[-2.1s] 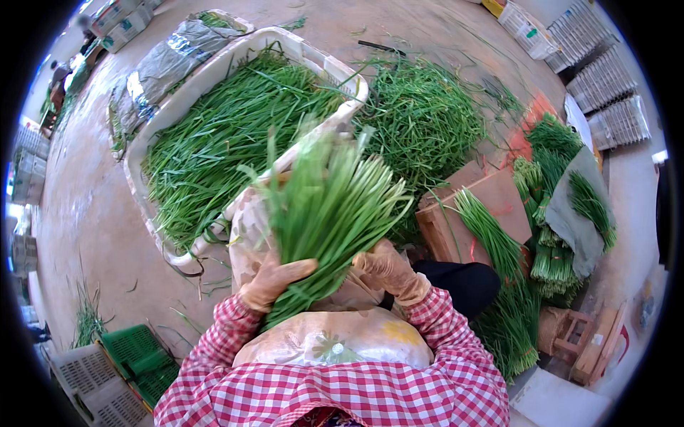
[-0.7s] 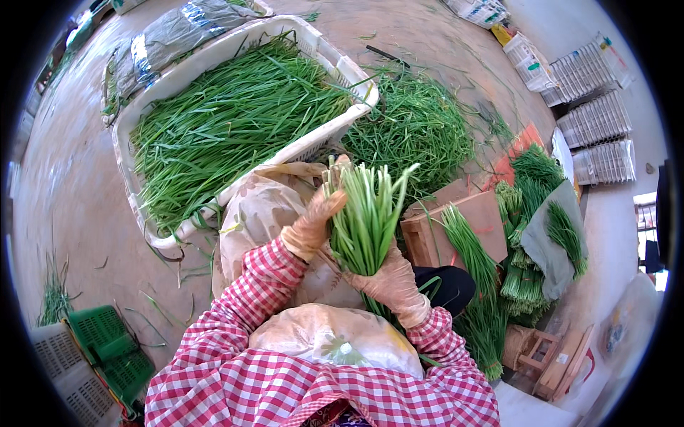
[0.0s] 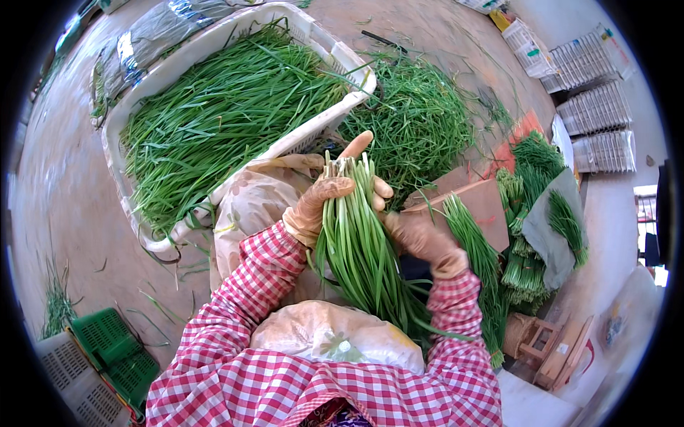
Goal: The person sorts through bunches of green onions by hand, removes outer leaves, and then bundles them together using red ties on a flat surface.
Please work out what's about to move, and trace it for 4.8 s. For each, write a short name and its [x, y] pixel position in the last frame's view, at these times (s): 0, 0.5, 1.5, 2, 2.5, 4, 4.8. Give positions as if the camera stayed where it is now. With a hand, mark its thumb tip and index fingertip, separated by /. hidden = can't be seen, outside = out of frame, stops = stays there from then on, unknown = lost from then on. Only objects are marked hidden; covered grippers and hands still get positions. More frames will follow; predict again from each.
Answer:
large bunch of green onions: [361, 243] [370, 260] [380, 274] [383, 286] [332, 254] [262, 203] [257, 272]
left hand: [348, 183]/[369, 138] [395, 206]/[404, 172] [379, 206]/[388, 151] [387, 230]/[386, 177] [250, 113]/[251, 81] [115, 140]/[111, 123] [176, 206]/[162, 165]
right hand: [384, 227]/[375, 216] [376, 134]/[375, 141] [457, 172]/[486, 144] [367, 151]/[366, 147] [603, 280]/[570, 188] [334, 268]/[313, 263] [362, 281]/[316, 299]

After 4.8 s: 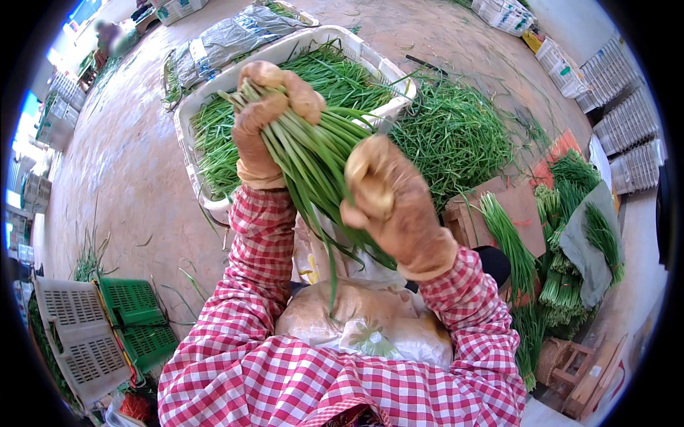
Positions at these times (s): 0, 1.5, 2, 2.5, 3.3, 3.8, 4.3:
large bunch of green onions: [318, 162] [281, 175] [286, 171] [291, 195] [274, 201] [271, 189] [119, 111]
left hand: [277, 100]/[274, 77] [168, 144]/[169, 146] [176, 137]/[176, 130] [169, 146]/[165, 140] [136, 173]/[132, 166] [119, 158]/[118, 156] [241, 110]/[248, 121]
right hand: [394, 153]/[360, 179] [445, 141]/[439, 140] [327, 220]/[333, 212] [356, 168]/[344, 101] [379, 179]/[379, 130] [337, 253]/[345, 248] [418, 211]/[424, 184]

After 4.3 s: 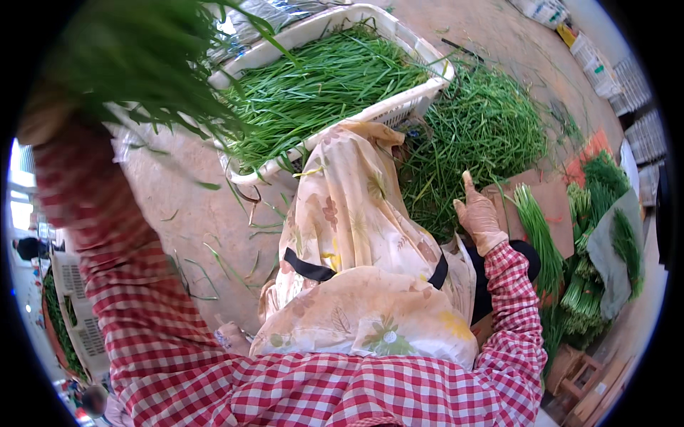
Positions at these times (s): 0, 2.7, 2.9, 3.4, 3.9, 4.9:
large bunch of green onions: [134, 59] [373, 218] [367, 214] [379, 210] [369, 197] [338, 205]
left hand: [276, 58]/[284, 72] [368, 200]/[401, 182] [362, 224]/[376, 207] [338, 235]/[357, 230] [359, 240]/[361, 207] [306, 223]/[323, 216]
right hand: [454, 199]/[463, 172] [446, 167]/[417, 153] [419, 182]/[402, 169] [442, 217]/[414, 196] [463, 146]/[455, 119] [521, 110]/[523, 97]

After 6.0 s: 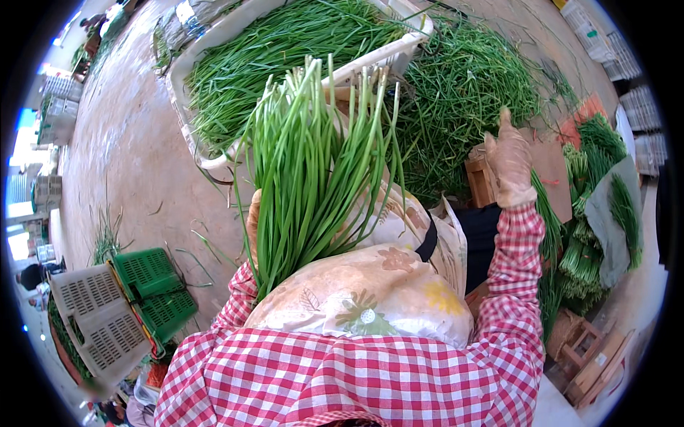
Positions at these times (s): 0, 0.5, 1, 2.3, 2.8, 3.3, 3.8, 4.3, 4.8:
large bunch of green onions: [312, 179] [310, 175] [350, 167] [373, 182] [364, 185] [371, 190] [375, 197] [371, 189] [336, 178]
left hand: [255, 197]/[277, 186] [254, 206]/[293, 191] [328, 245]/[326, 194] [328, 245]/[342, 188] [310, 195]/[334, 189] [321, 217]/[338, 191] [333, 224]/[354, 204] [327, 213]/[341, 189] [270, 190]/[296, 167]
right hand: [484, 129]/[494, 117] [416, 158]/[410, 136] [508, 48]/[504, 46] [438, 121]/[430, 66] [427, 129]/[424, 117] [420, 123]/[413, 105] [395, 150]/[399, 144] [425, 191]/[431, 194] [391, 226]/[378, 194]

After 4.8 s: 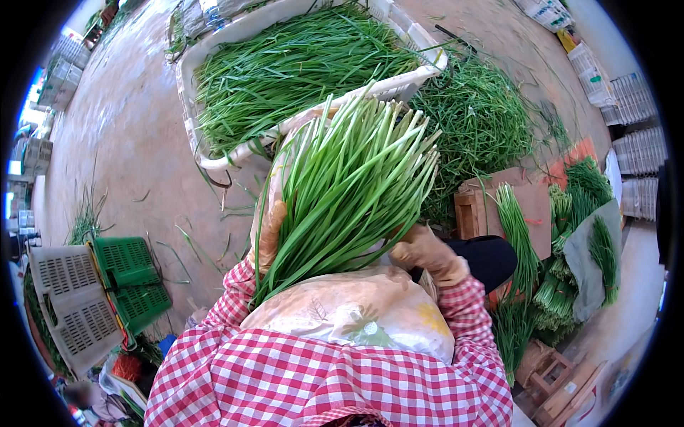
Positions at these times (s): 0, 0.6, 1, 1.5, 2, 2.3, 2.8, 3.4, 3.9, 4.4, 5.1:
large bunch of green onions: [342, 197] [465, 141] [518, 205] [492, 246] [459, 192] [448, 167] [440, 171] [406, 138] [401, 54] [516, 96] [614, 158]
left hand: [277, 200]/[303, 180] [439, 208]/[444, 149] [456, 168]/[446, 170] [365, 104]/[351, 101] [467, 153]/[471, 146] [431, 95]/[462, 87] [400, 68]/[438, 89] outside outside [583, 226]/[603, 210] unknown
right hand: [389, 252]/[378, 218] [463, 159]/[427, 125] [534, 210]/[482, 181] [508, 267]/[451, 230] [430, 211]/[483, 178] [435, 192]/[469, 158] [403, 71]/[400, 36] [586, 123]/[565, 103] [391, 246]/[412, 231] [479, 191]/[506, 163] [574, 140]/[640, 168]

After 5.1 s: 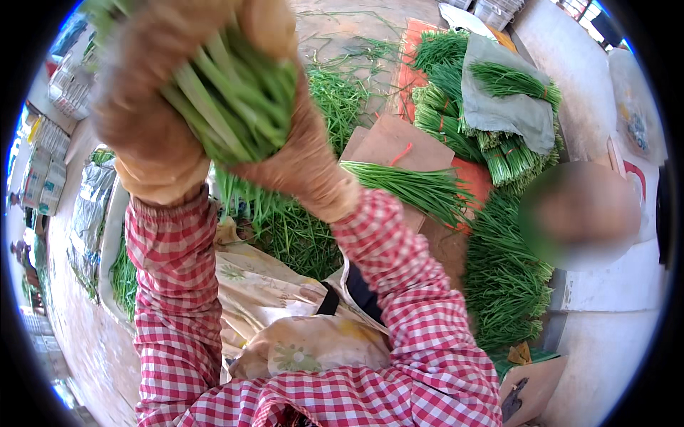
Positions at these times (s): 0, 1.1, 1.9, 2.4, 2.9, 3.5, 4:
large bunch of green onions: [233, 107] [401, 179] [424, 166] [418, 179] [424, 180] [426, 187] [386, 177]
left hand: [161, 58]/[178, 2] [312, 217]/[312, 216] [380, 161]/[389, 149] [386, 172]/[380, 171] [385, 168]/[384, 158] [374, 177]/[373, 151] [320, 247]/[324, 224]
right hand: [209, 159]/[292, 27] [381, 217]/[391, 163] [369, 189]/[400, 155] [371, 212]/[401, 168] [368, 198]/[398, 156] [368, 199]/[397, 162] [386, 187]/[408, 153]

